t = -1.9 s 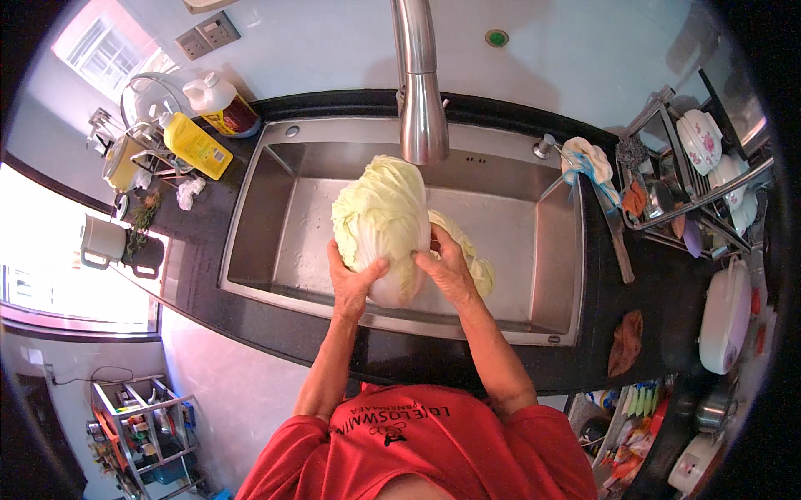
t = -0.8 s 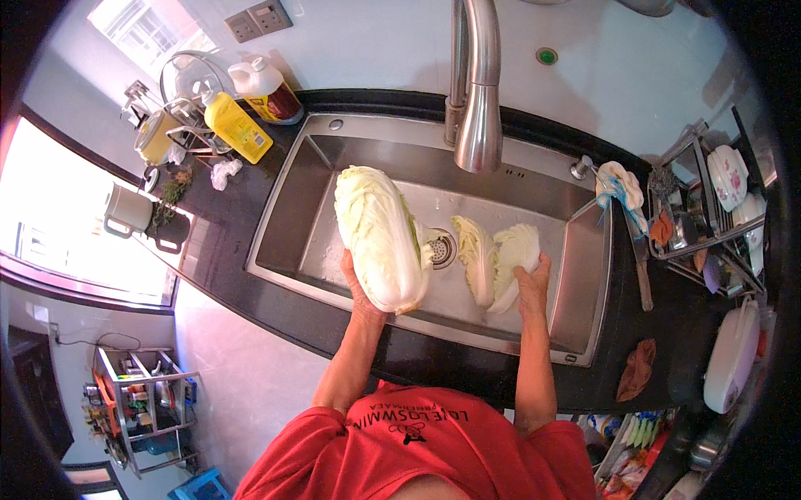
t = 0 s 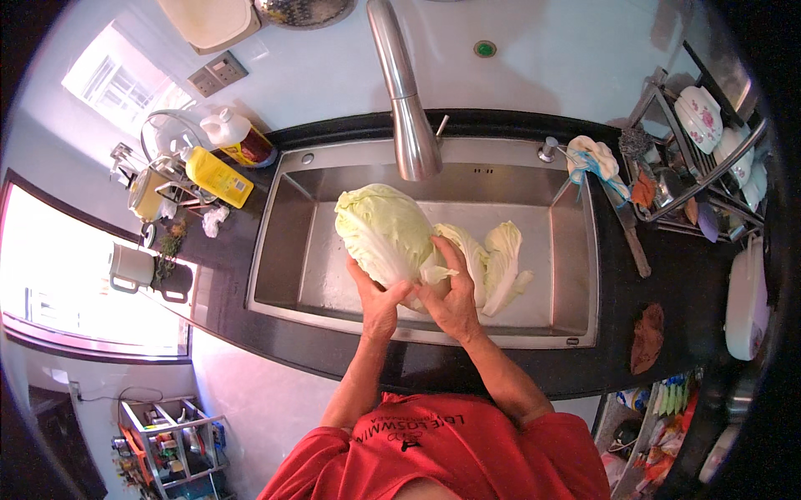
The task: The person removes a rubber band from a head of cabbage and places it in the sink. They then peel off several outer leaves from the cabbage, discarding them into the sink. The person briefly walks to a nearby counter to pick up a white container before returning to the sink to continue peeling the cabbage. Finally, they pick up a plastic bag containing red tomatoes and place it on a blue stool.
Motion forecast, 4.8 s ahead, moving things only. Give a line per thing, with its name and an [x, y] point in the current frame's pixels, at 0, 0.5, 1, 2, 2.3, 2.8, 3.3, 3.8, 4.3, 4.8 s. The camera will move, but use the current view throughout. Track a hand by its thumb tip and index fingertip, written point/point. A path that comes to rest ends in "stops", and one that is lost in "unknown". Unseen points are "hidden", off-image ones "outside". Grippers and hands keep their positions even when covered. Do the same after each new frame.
napa cabbage head: [386, 237] [380, 252] [380, 252] [399, 268] [398, 271] [395, 272] [399, 262] [393, 261] [389, 266] [401, 282]
small torn cabbage leaf: [434, 269] [429, 293] [484, 289] hidden hidden hidden hidden hidden hidden hidden
left hand: [399, 272]/[365, 242] [380, 267]/[372, 245] [353, 258]/[366, 231] [363, 266]/[391, 247] [366, 265]/[394, 246] [367, 279]/[393, 256] [361, 266]/[375, 245] [369, 260]/[386, 242] [359, 274]/[384, 248] [364, 288]/[400, 258]
right hand: [422, 283]/[438, 239] [421, 305]/[439, 275] [481, 279]/[491, 258] [428, 259]/[429, 241] [421, 256]/[423, 241] [422, 253]/[430, 220] [440, 254]/[416, 249] [408, 252]/[413, 227] [408, 238]/[409, 218] [414, 243]/[403, 217]

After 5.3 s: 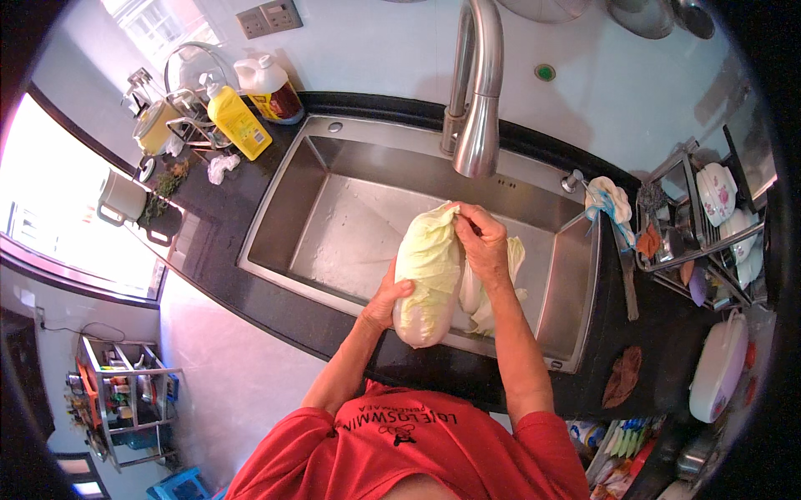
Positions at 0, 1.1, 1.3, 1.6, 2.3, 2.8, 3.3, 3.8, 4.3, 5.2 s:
napa cabbage head: [425, 275] [428, 269] [425, 271] [421, 266] [404, 255] [375, 243] [382, 240] [422, 243] [441, 256] [429, 291]
broad cabbage leaf: [432, 260] [457, 252] [456, 256] [448, 258] [435, 254] [457, 254] [499, 280] [469, 298] stops
left hand: [410, 285]/[421, 255] [423, 278]/[433, 265] [415, 271]/[425, 263] [400, 261]/[413, 252] [382, 264]/[396, 255] [363, 239]/[386, 229] [356, 240]/[379, 228] [399, 253]/[407, 238] [420, 286]/[430, 252] [397, 321]/[430, 269]
right hand: [454, 223]/[451, 211] [485, 242]/[506, 187] [523, 249]/[503, 200] [493, 294]/[474, 259] [429, 299]/[425, 279] [455, 320]/[466, 291] [493, 288]/[515, 268] [441, 274]/[456, 240] [489, 275]/[455, 260] [464, 243]/[457, 229]

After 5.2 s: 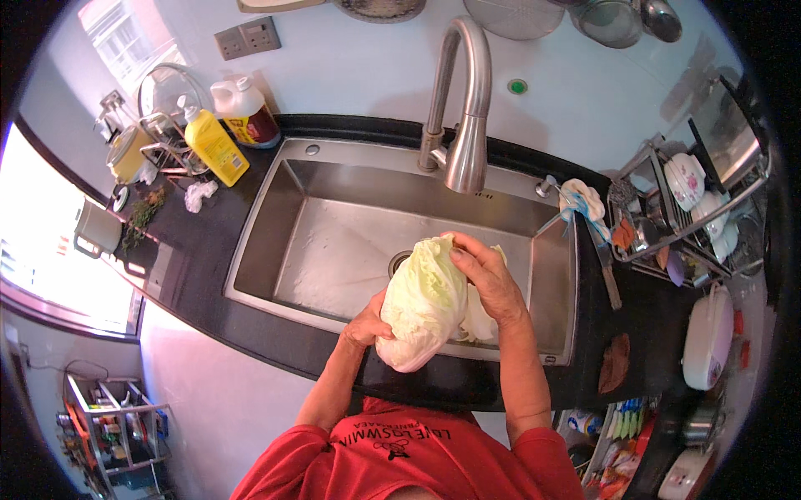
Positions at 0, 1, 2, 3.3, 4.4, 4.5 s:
napa cabbage head: [423, 304] [363, 300] [361, 287] [350, 261] stops
left hand: [395, 337]/[420, 283] [338, 316]/[368, 287] [331, 278]/[368, 278] [314, 251]/[352, 247] [329, 265]/[355, 256] [329, 264]/[355, 256]
right hand: [455, 254]/[445, 242] [401, 256]/[395, 239] [409, 308]/[421, 259] [354, 297]/[372, 265] [352, 294]/[387, 261] [353, 293]/[388, 261]

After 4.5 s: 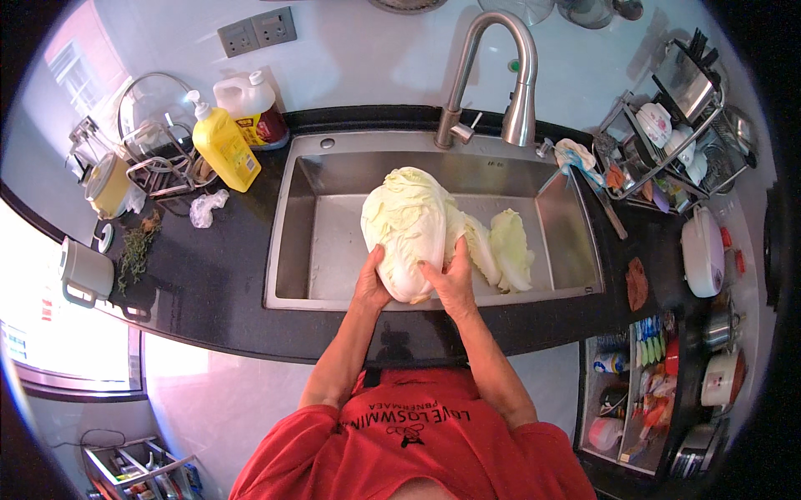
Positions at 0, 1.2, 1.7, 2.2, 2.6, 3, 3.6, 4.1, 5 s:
napa cabbage head: [405, 235] [331, 249] [398, 243] [435, 246] [442, 243] [457, 259] [446, 266] [443, 274] [414, 257]
curled cabbage leaf: [429, 231] [473, 216] [513, 237] [518, 241] stops
ragged cabbage leaf: hidden hidden hidden hidden hidden hidden [470, 241] [480, 222] [464, 197]
left hand: [382, 245]/[398, 235] [303, 262]/[348, 231] [361, 250]/[399, 229] [399, 248]/[426, 233] [419, 254]/[408, 239] [448, 287]/[426, 247] [434, 294]/[416, 242] [424, 302]/[422, 238] [397, 289]/[392, 231]
right hand: [422, 263]/[444, 228] [473, 263]/[495, 232] [514, 246]/[535, 220] [476, 244]/[448, 226] [464, 257]/[476, 211] [480, 244]/[488, 195] [484, 219]/[485, 209] [497, 187]/[495, 200] [471, 167]/[464, 169]

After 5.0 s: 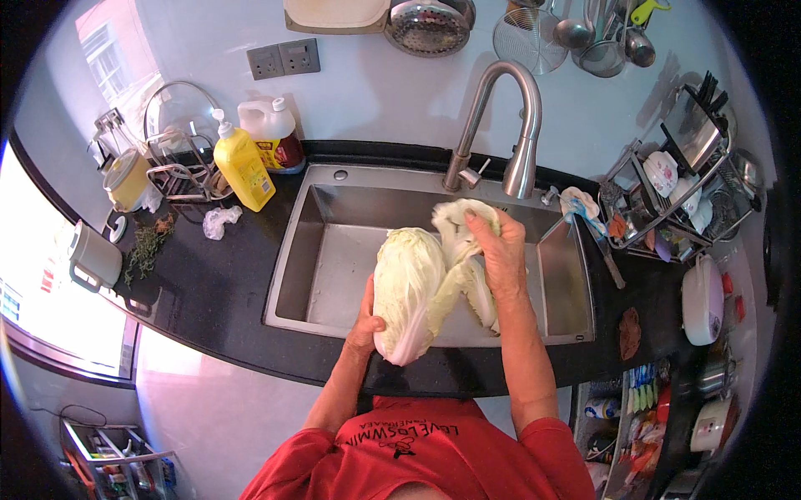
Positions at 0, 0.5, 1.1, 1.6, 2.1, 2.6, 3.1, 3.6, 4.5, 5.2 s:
napa cabbage head: [408, 295] [411, 288] [414, 293] [406, 307] [393, 310] [370, 309] [318, 324] [340, 337] [300, 415] [367, 364]
ragged cabbage leaf: [459, 244] [453, 246] [462, 252] [453, 283] [449, 283] [415, 250] [353, 262] [389, 241] [455, 218] [491, 292]
left hand: [388, 323]/[391, 268] [402, 322]/[378, 262] [409, 328]/[376, 263] [402, 339]/[373, 277] [381, 343]/[353, 286] [370, 322]/[341, 294] [348, 340]/[288, 319] [383, 356]/[310, 342] [287, 448]/[278, 396] [346, 388]/[349, 346]
right hand: [468, 216]/[462, 217] [452, 240]/[464, 215] [464, 259]/[501, 218] [452, 281]/[466, 257] [429, 291]/[452, 262] [389, 268]/[390, 248] [339, 287]/[340, 263] [386, 280]/[378, 257] [453, 236]/[451, 229] [504, 282]/[510, 254]

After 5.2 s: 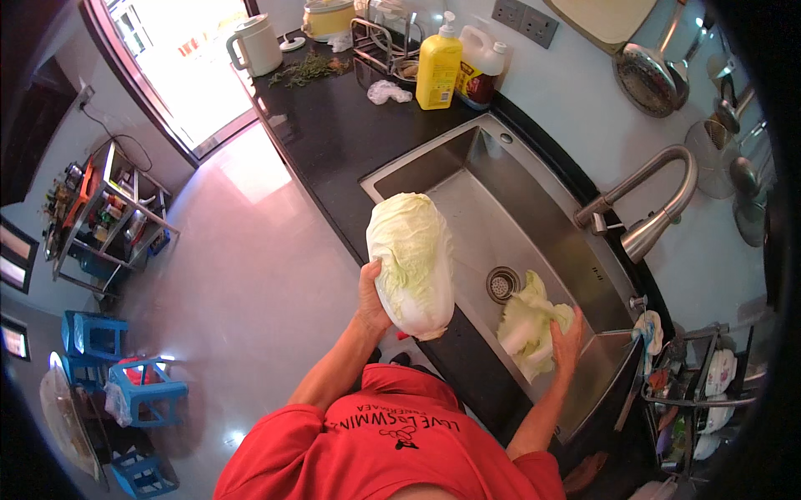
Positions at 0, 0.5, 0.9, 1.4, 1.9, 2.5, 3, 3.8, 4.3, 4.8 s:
napa cabbage head: [411, 264] [385, 233] [366, 161] [363, 150] [377, 142] hidden hidden hidden hidden hidden
ragged cabbage leaf: [534, 325] [513, 304] [513, 304] hidden hidden hidden hidden hidden hidden hidden
left hand: [379, 263]/[409, 242] [372, 237]/[378, 214] [321, 216]/[330, 197] [254, 231]/[259, 232] [173, 311]/[182, 318] [135, 392]/[138, 396] [136, 434]/[140, 435] [118, 429]/[122, 429] [123, 407]/[129, 406] [94, 395]/[99, 391]
right hand: [552, 323]/[575, 307] [394, 270]/[419, 230] [363, 184]/[393, 168] [359, 160]/[388, 149] [363, 168]/[385, 158] [228, 229]/[235, 227] [130, 352]/[132, 349] [120, 385]/[119, 378] [108, 403]/[107, 403] [103, 403]/[101, 400]

